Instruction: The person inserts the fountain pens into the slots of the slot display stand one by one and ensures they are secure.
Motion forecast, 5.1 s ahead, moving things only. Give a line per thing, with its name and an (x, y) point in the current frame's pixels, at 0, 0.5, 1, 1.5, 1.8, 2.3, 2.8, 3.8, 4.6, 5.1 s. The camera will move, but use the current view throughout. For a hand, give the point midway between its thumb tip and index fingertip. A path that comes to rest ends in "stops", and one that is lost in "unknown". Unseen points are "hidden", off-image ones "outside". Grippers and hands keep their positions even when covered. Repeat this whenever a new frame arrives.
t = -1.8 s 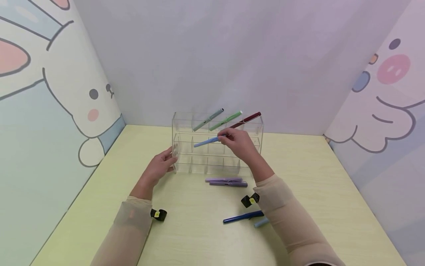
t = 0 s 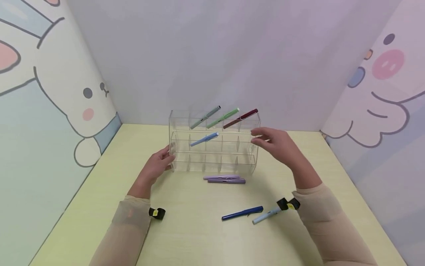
pale blue fountain pen: (269, 214) (269, 214) (271, 214) (271, 211) (272, 205) (267, 180) (257, 148) (234, 137) (223, 139) (222, 140)
right hand: (252, 138) (271, 185) (280, 212) (283, 211) (283, 203) (277, 177) (270, 147) (242, 134) (231, 137) (228, 136)

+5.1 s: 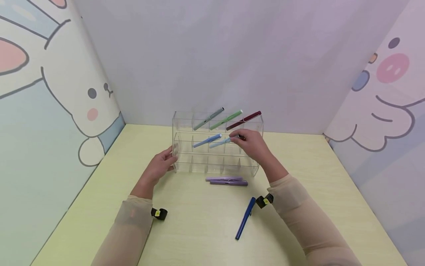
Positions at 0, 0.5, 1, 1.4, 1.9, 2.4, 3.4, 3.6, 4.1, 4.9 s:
dark blue fountain pen: (246, 218) (246, 218) (246, 218) (246, 218) (247, 218) (245, 217) (246, 200) (250, 181) (261, 144) (250, 141)
right hand: (230, 138) (239, 134) (262, 150) (259, 189) (253, 209) (254, 209) (257, 188) (262, 173) (280, 138) (264, 137)

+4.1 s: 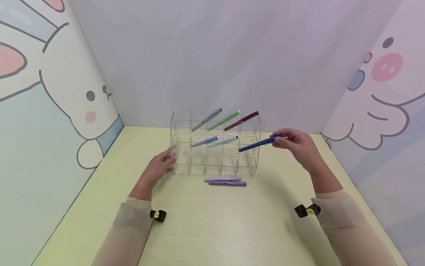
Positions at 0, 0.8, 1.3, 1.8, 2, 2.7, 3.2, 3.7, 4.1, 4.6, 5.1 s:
dark blue fountain pen: (259, 143) (248, 141) (240, 142) stops
right hand: (277, 137) (261, 137) (251, 140) (248, 140) (248, 140) (269, 145) (250, 177) (244, 187) (244, 187) (246, 186) (242, 179)

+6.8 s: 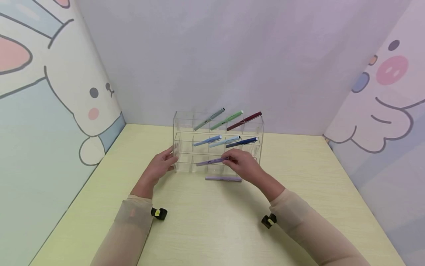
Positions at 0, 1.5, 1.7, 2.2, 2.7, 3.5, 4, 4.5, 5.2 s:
light lilac fountain pen: (224, 179) (224, 179) (224, 179) (224, 179) (223, 178) (223, 180) (226, 178) (241, 159) (233, 161)
right hand: (222, 162) (219, 159) (228, 160) (239, 176) (238, 184) (239, 183) (237, 172) (255, 156) (244, 159)

